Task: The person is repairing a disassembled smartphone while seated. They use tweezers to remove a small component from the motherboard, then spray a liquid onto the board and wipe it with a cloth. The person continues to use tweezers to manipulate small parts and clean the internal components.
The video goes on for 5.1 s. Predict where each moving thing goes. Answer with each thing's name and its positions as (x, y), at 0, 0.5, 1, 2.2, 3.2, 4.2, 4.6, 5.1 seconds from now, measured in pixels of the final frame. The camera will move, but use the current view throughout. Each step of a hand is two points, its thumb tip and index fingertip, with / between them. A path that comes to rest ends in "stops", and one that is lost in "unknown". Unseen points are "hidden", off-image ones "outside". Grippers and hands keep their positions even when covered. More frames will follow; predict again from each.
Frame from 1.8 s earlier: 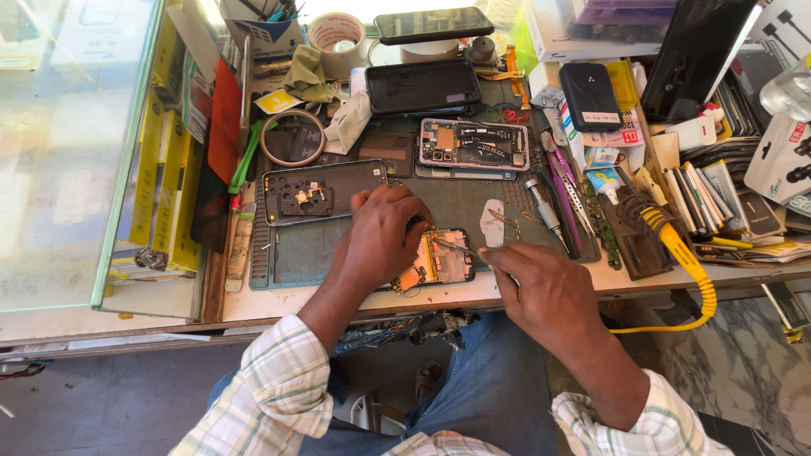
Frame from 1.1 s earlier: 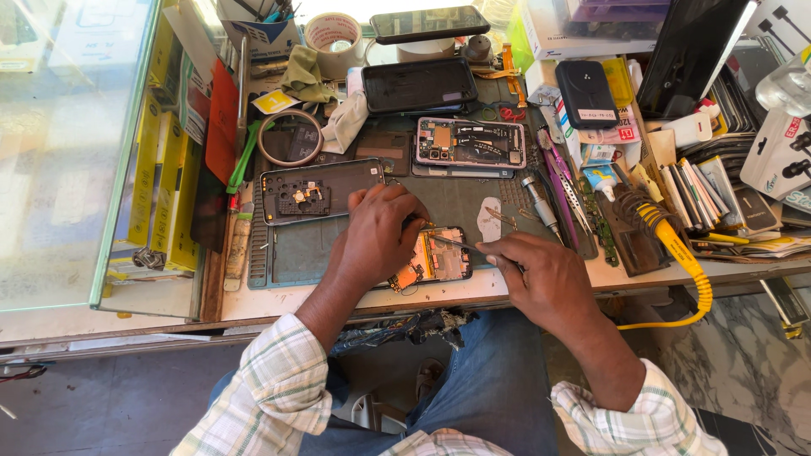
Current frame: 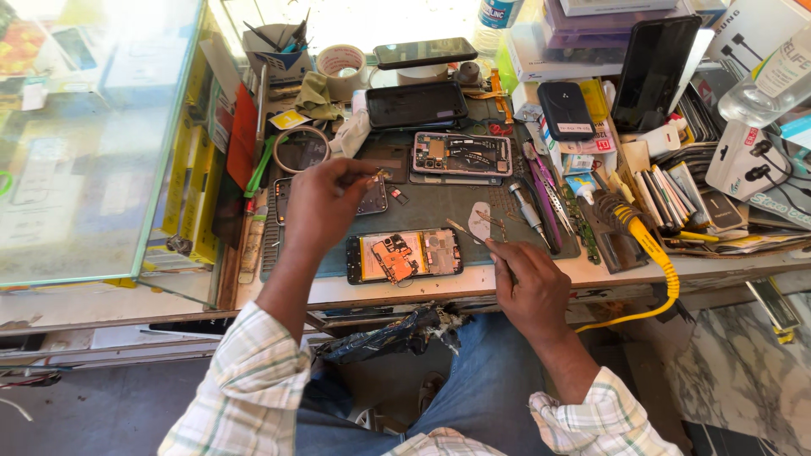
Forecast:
thin metal spudger: (488, 246) (484, 247) (484, 250) (493, 231) (449, 200) stops
olive green cloth: (317, 96) (317, 96) (317, 96) (317, 96) (317, 96) (317, 96) (318, 99) (431, 38)
grayish white rag: (351, 133) (351, 133) (351, 133) (351, 133) (351, 133) (340, 88) (340, 57) (340, 57)
tiny gold flex component: (379, 174) (299, 241) (283, 248) (299, 244) stops
left hand: (369, 183)/(368, 172) (289, 249)/(285, 240) (270, 260)/(268, 251) (387, 299)/(361, 229) (386, 284)/(368, 224) stops
right hand: (499, 256)/(492, 240) (494, 258)/(488, 243) (492, 259)/(487, 245) (504, 244)/(495, 225) (548, 189)/(546, 176) (344, 80)/(344, 68) (328, 106)/(317, 83) outside

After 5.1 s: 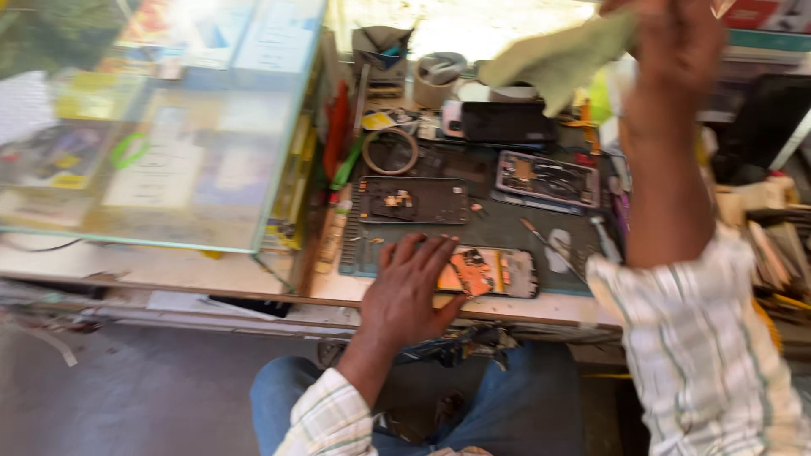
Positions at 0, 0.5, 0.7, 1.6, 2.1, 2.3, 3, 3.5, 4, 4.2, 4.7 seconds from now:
olive green cloth: (558, 61) (568, 269) (545, 258) (530, 260) (534, 264) (530, 265) (536, 270) (535, 257) (540, 264) (548, 275) (548, 273)
right hand: (652, 15)/outside (554, 248)/(546, 239) (526, 252)/(527, 243) (526, 259)/(521, 250) (528, 259)/(521, 250) (526, 263)/(520, 253) (533, 259)/(522, 254) (519, 255)/(520, 245) (513, 246)/(515, 241) (512, 250)/(513, 245) (518, 244)/(514, 232)

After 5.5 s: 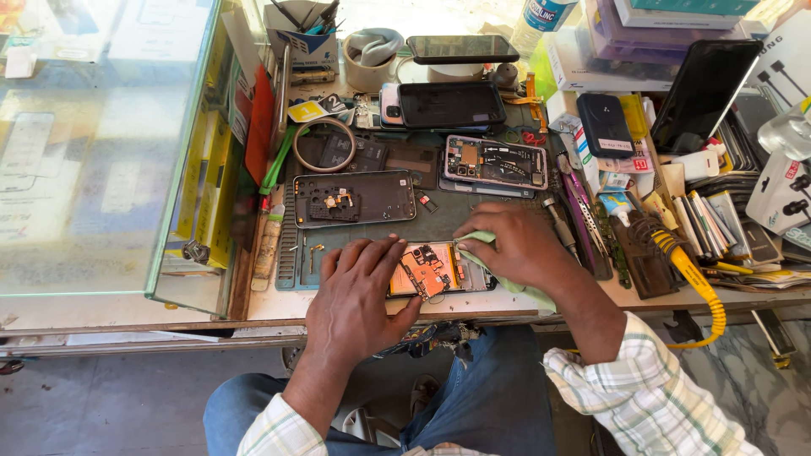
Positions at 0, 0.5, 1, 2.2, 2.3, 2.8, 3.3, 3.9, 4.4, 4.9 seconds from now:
opened smartphone with copper-colored motherboard: (437, 267) (437, 268) (438, 268) (436, 266) (437, 266) (440, 265) (446, 264) (456, 334) (442, 413) (432, 429)
olive green cloth: (499, 266) (494, 262) (519, 258) (408, 46) (314, 45) (310, 66) stops
left hand: (415, 299)/(398, 238) (416, 299)/(399, 238) (416, 298)/(399, 238) (414, 298)/(398, 238) (415, 297)/(397, 236) (416, 295)/(398, 230) (419, 297)/(409, 223) (442, 387)/(417, 320) outside/(414, 402) (391, 421)/(414, 409)
right hand: (465, 245)/(463, 236) (456, 236)/(454, 228) (482, 227)/(478, 222) (430, 22)/outside (439, 27)/outside (518, 333)/(515, 320) (562, 326)/(562, 313) (498, 357)/(481, 334) (482, 402)/(466, 383) (468, 411)/(452, 393)

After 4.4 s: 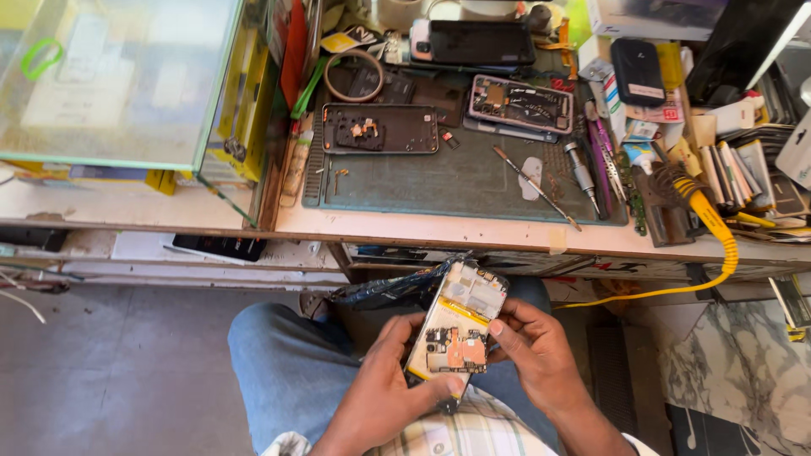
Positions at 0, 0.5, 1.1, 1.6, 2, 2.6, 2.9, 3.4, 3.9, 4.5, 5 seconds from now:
opened smartphone with copper-colored motherboard: (456, 329) (444, 348) (442, 352) (441, 352) (434, 350) (429, 346) (432, 357) (442, 380) stops
thin metal spudger: (536, 187) (536, 187) (536, 187) (536, 187) (536, 187) (539, 180) (581, 218) (560, 328) (549, 355) (548, 356) (545, 368)
left hand: (459, 380)/(430, 315) (407, 337)/(428, 332) (408, 331)/(435, 334) (408, 331)/(437, 331) (406, 327)/(429, 325) (402, 322)/(428, 321) (413, 327)/(436, 338) (430, 348)/(440, 362) (430, 350)/(436, 362) (432, 352)/(436, 366) (433, 352)/(439, 372)
right hand: (495, 325)/(480, 310) (481, 334)/(466, 320) (477, 338)/(464, 321) (476, 342)/(462, 323) (479, 322)/(473, 304) (560, 204)/(569, 199) (576, 223)/(576, 212) (504, 338)/(504, 328) (488, 358)/(486, 345) (489, 357)/(485, 345) (484, 365)/(484, 354)

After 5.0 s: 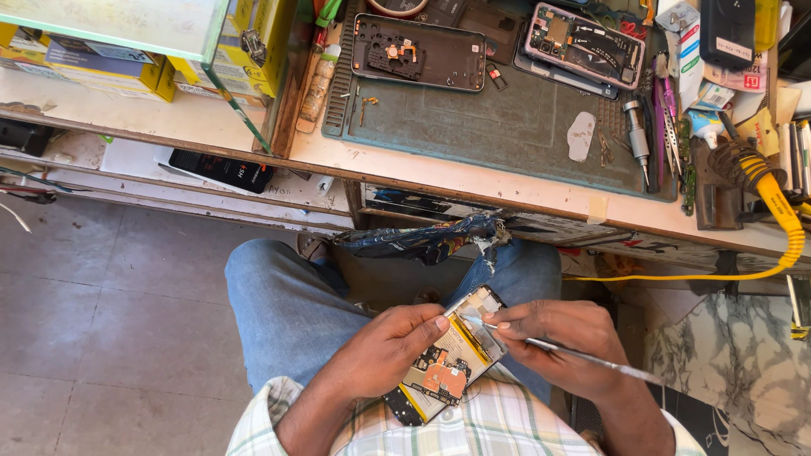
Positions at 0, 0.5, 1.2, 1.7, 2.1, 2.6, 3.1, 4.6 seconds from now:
thin metal spudger: (564, 350) (566, 346) (564, 347) (566, 342) (554, 365) (546, 381) (556, 362) (591, 343)
left hand: (447, 321)/(449, 341) (448, 322)/(450, 339) (448, 321)/(451, 342) (450, 326)/(446, 346) (448, 321)/(442, 345) (448, 320)/(445, 344) (448, 319)/(446, 345) (462, 328)/(457, 351)
right hand: (501, 340)/(503, 329) (505, 338)/(504, 324) (501, 334)/(506, 326) (507, 337)/(505, 324) (492, 344)/(498, 336) (483, 351)/(500, 339) (498, 342)/(518, 339) (526, 339)/(525, 330)

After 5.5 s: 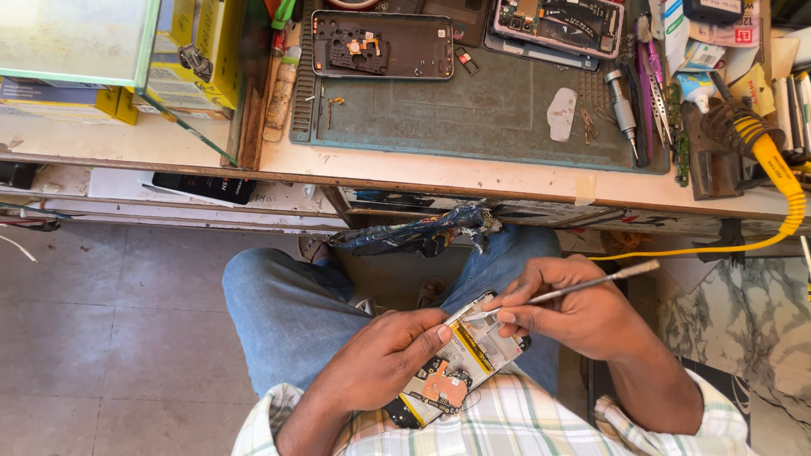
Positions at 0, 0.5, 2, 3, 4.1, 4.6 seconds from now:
thin metal spudger: (561, 293) (557, 290) hidden (656, 102) stops
silver tweezers: (659, 110) (659, 110) (659, 110) (578, 335) (536, 365) (544, 365)
right hand: (514, 313)/(511, 310) (513, 309)/(517, 308) (672, 109)/(671, 99) (532, 329)/(537, 304) (496, 356)/(499, 341) (500, 355)/(510, 342)

